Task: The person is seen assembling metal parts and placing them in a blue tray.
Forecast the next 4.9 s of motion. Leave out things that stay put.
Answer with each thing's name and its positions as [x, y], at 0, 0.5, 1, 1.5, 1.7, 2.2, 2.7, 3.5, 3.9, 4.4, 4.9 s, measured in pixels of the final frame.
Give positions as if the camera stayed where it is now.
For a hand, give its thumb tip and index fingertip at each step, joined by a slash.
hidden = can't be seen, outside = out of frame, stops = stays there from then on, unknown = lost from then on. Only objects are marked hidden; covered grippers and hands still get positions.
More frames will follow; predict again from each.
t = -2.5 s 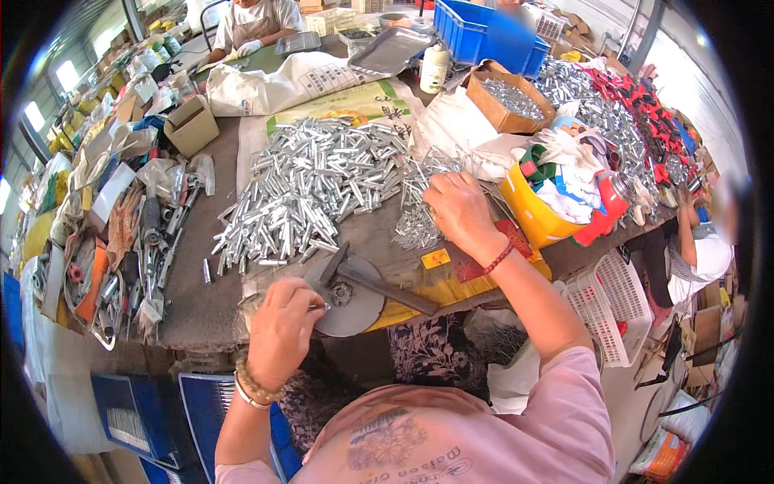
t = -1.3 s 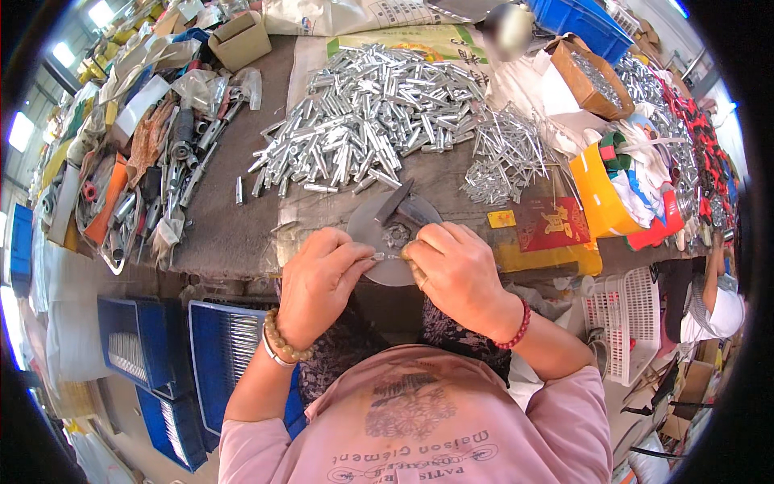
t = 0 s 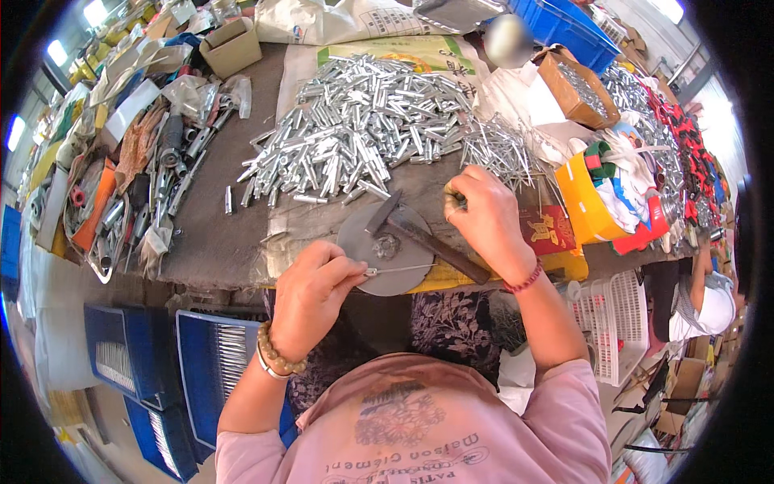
small hammer with dark handle: [423, 237] [423, 237] [423, 237] [415, 248] [423, 259] [404, 268] [394, 276] [401, 242] [415, 238] stops
silver metal socket: [368, 272] [369, 270] [369, 270] [370, 269] [370, 269] [370, 269] [369, 271] [369, 273] [364, 274] [345, 281] [216, 387]
thin metal rod: [403, 269] [403, 268] [404, 267] [404, 267] [402, 266] [393, 267] [423, 268] [398, 269] [386, 301] [366, 318] hidden
left hand: [357, 279]/[356, 269] [359, 277]/[359, 268] [361, 277]/[360, 268] [356, 277]/[357, 263] [358, 278]/[358, 264] [359, 277]/[359, 264] [357, 279]/[358, 265] [356, 280]/[358, 268] [352, 280]/[357, 259] [351, 303]/[323, 268] [225, 391]/[215, 387]
right hand: [448, 206]/[450, 199] [388, 268]/[386, 261] [387, 273]/[385, 264] [439, 276]/[423, 239] [447, 292]/[423, 264] [449, 297]/[424, 271] [442, 301]/[410, 280] [433, 267]/[416, 241] [403, 324]/[403, 308] [379, 346]/[371, 326] [383, 330]/[366, 304]

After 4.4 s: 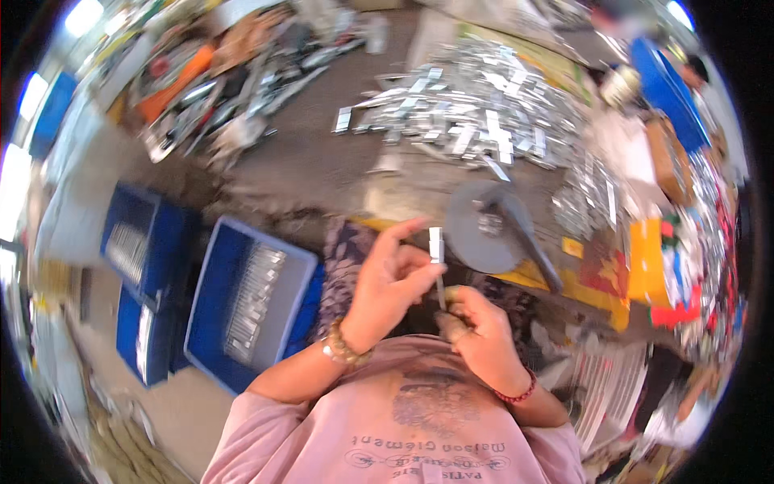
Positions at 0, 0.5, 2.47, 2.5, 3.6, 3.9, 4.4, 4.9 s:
silver metal socket: [435, 244] [228, 301] hidden hidden hidden hidden hidden hidden
silver metal socket: [342, 120] [342, 120] [416, 169] [432, 182] [476, 240] stops
left hand: [436, 268]/[417, 223] [236, 309]/[226, 302] [387, 156]/[392, 143] [400, 170]/[405, 159] [452, 243]/[459, 229] [453, 243]/[457, 231] stops
right hand: [439, 320]/[439, 298] [443, 307]/[436, 275] [591, 237]/[596, 223] [591, 229]/[594, 214] [505, 269]/[507, 267] [502, 265]/[505, 264] [493, 268]/[494, 265] [549, 275]/[553, 248]

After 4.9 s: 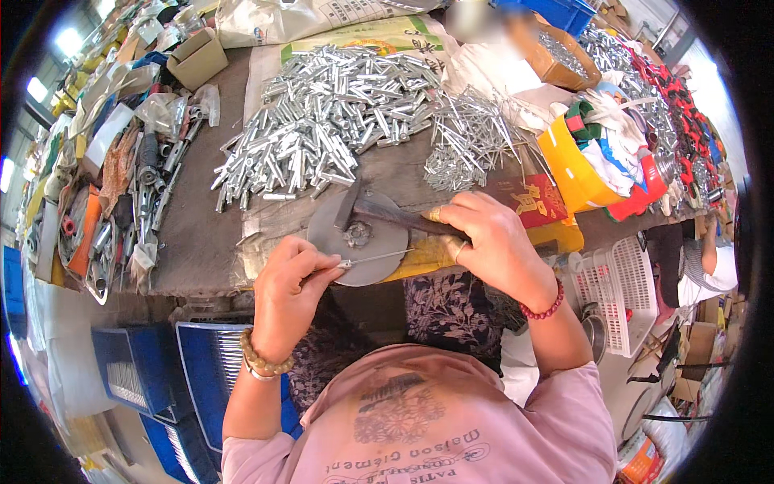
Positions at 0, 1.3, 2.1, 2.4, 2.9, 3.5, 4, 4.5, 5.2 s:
small hammer with dark handle: [399, 217] [394, 205] [394, 205] [382, 200] [391, 255] [388, 236] [392, 226] stops
silver metal socket: [342, 264] [349, 261] [347, 261] [350, 262] [349, 261] [349, 262] [349, 263] [314, 275] hidden
thin metal rod: [380, 257] hidden hidden [384, 251] [373, 254] [381, 253] [374, 293] [342, 320] hidden
left hand: [335, 273]/[331, 262] [341, 271]/[337, 260] [341, 268]/[338, 259] [342, 271]/[337, 260] [343, 271]/[337, 258] [340, 272]/[338, 259] [337, 280]/[328, 251] [321, 298]/[292, 268] [237, 422]/[235, 418]
right hand: [453, 243]/[440, 217] [371, 263]/[367, 254] [370, 264]/[361, 257] [414, 223]/[396, 198] [431, 273]/[394, 247] [416, 253]/[391, 225] [390, 317]/[388, 302] [378, 335]/[361, 309] [379, 322]/[365, 305]

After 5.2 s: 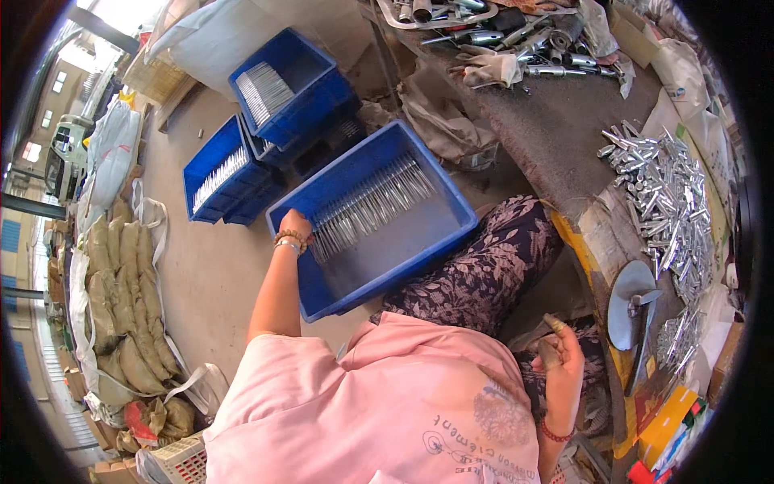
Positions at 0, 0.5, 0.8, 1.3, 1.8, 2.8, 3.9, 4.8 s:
silver metal socket: hidden hidden hidden hidden [626, 252] [616, 298] [609, 302] [611, 304]
left hand: [303, 223]/[304, 218] [304, 201]/[301, 204] [377, 124]/[379, 127] [618, 211]/[628, 211] [617, 238]/[627, 227] [595, 287]/[608, 281] [586, 293]/[597, 288] [589, 294]/[600, 287]
right hand: [541, 343]/[546, 320] [542, 344]/[544, 323] [534, 346]/[537, 320] [547, 359]/[559, 335] [664, 375]/[672, 368] [617, 342]/[627, 321] [632, 335]/[634, 333] [656, 343]/[658, 336]

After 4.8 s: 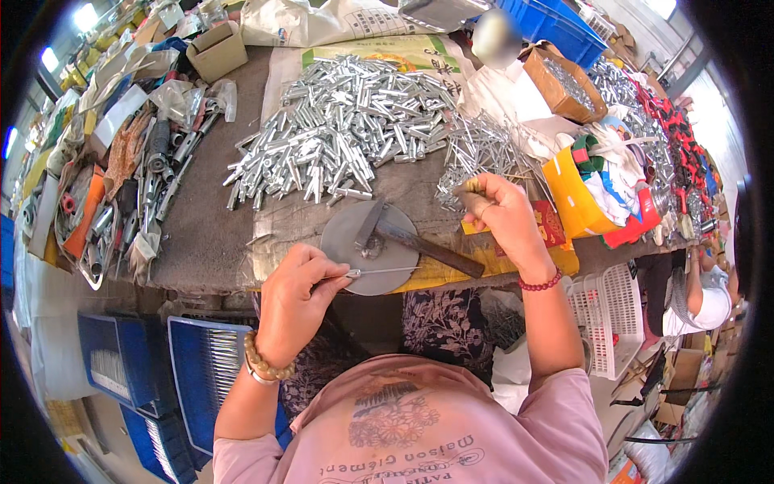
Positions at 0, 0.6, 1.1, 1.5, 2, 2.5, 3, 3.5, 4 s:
small hammer with dark handle: [417, 243] [417, 243] [417, 243] [400, 234] [379, 269] [391, 251] [408, 227] stops
silver metal socket: [351, 273] [355, 272] [355, 271] [355, 271] [348, 269] [353, 269] [355, 276] [345, 280] [234, 336]
thin metal rod: [388, 270] [389, 269] [390, 268] [391, 267] [399, 255] [380, 263] [377, 302] [363, 318] [264, 364]
left hand: [340, 282]/[338, 270] [346, 280]/[343, 273] [346, 280]/[343, 272] [346, 279]/[344, 269] [343, 278]/[342, 267] [346, 278]/[342, 266] [341, 284]/[342, 259] [342, 301]/[320, 262] [246, 350]/[224, 336]
right hand: [462, 203]/[457, 197] [373, 266]/[374, 259] [372, 269]/[369, 261] [425, 254]/[415, 229] [427, 295]/[390, 271] [417, 274]/[394, 244] [395, 323]/[395, 308] [374, 345]/[367, 332] [374, 329]/[354, 303]

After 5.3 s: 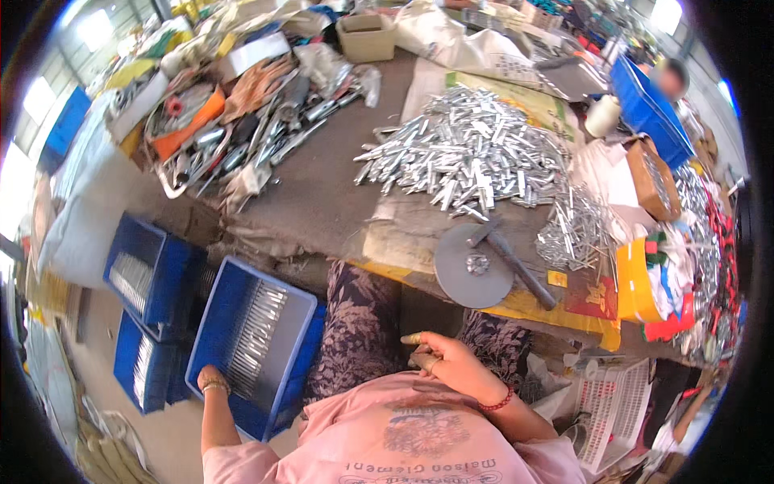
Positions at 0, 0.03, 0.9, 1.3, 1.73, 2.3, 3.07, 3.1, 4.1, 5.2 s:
silver metal socket: hidden hidden [366, 178] [376, 218] [448, 280] [449, 275] [451, 278] [451, 278] [463, 281] [459, 279]
thin metal rod: hidden hidden hidden hidden hidden [473, 280] [466, 281] [466, 281] [491, 286] [492, 286]
left hand: [224, 381]/[213, 375] [223, 374]/[211, 367] [372, 194]/[369, 171] [378, 231]/[384, 203] [451, 291]/[452, 276] [442, 283]/[446, 267] [436, 283]/[443, 271] [437, 284]/[444, 271] [453, 285]/[452, 275] [446, 281]/[448, 271]
right hand: [414, 361]/[404, 342] [413, 361]/[403, 343] [481, 359]/[480, 336] [589, 267]/[588, 255] [590, 269]/[587, 260] [496, 297]/[492, 289] [484, 297]/[484, 293] [483, 296]/[483, 292] [418, 198]/[422, 198] [479, 284]/[481, 269]

